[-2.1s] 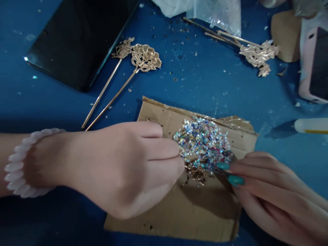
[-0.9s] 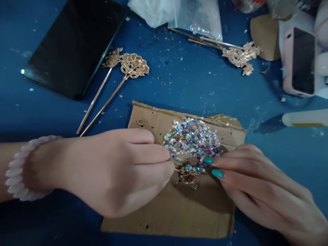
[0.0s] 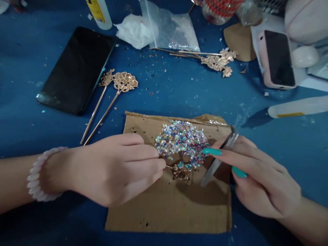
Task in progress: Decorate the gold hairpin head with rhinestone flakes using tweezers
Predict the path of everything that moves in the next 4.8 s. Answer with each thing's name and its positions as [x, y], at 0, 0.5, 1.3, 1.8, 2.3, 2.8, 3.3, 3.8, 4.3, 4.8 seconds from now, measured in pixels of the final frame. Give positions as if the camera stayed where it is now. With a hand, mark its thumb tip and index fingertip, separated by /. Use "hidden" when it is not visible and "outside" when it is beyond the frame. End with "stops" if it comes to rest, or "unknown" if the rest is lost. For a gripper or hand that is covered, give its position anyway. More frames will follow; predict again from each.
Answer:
metal tweezers: [219, 157] [248, 173] [236, 172] [241, 173] [241, 169] [241, 166] [241, 163] [242, 164] [247, 168] [247, 166]
right hand: [228, 164]/[207, 161] [222, 161]/[212, 162] [214, 163]/[206, 164] [213, 162]/[207, 164] [216, 158]/[211, 161] [216, 157]/[212, 159] [214, 155]/[211, 157] [215, 155]/[211, 157] [222, 156]/[213, 159] [221, 156]/[215, 160]

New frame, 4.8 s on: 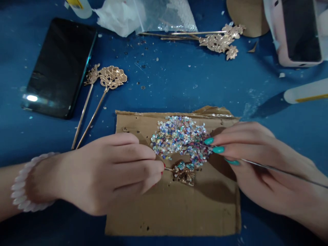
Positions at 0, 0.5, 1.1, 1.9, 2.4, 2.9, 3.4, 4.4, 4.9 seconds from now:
metal tweezers: [259, 165] [259, 166] [260, 168] [254, 203] [254, 197] [253, 196] [254, 192] [251, 188] [253, 193]
right hand: [226, 154]/[219, 159] [226, 153]/[219, 159] [228, 155]/[218, 160] [218, 178]/[204, 183] [221, 178]/[211, 179] [222, 177]/[212, 180] [214, 175]/[207, 180] [218, 172]/[211, 179] [218, 174]/[209, 183]

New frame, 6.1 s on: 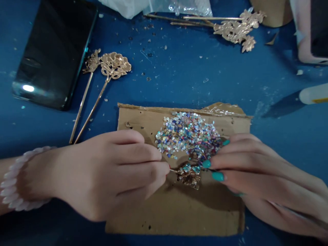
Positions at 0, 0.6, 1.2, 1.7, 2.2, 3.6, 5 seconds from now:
metal tweezers: [268, 202] [268, 201] [268, 205] [275, 201] [274, 192] [215, 177] hidden
left hand: [151, 181]/[165, 176] [153, 181]/[164, 177] [150, 182]/[165, 178] [152, 185]/[166, 179] [151, 188]/[165, 179] [147, 178]/[165, 178] [150, 182]/[168, 179]
right hand: [228, 185]/[218, 181] [235, 196]/[223, 185] [228, 187]/[219, 191] [242, 192]/[233, 183] [246, 186]/[233, 179] [233, 203]/[215, 186] unknown

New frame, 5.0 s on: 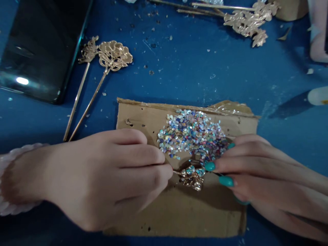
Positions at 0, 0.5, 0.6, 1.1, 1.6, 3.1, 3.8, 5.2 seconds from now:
metal tweezers: hidden hidden hidden [220, 175] [220, 194] [218, 192] [220, 192] hidden
left hand: [152, 184]/[169, 180] [156, 192]/[171, 182] [155, 190]/[169, 184] [152, 185]/[171, 183] [156, 187]/[172, 184] [159, 180]/[170, 182] [156, 181]/[171, 182] [150, 187]/[172, 182]

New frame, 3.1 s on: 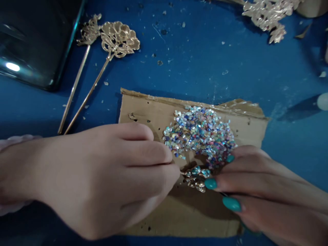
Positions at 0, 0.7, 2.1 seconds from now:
left hand: [165, 181]/[174, 182] [162, 183]/[175, 183] [155, 189]/[177, 182]
right hand: [240, 217]/[222, 206] [237, 206]/[220, 200] unknown

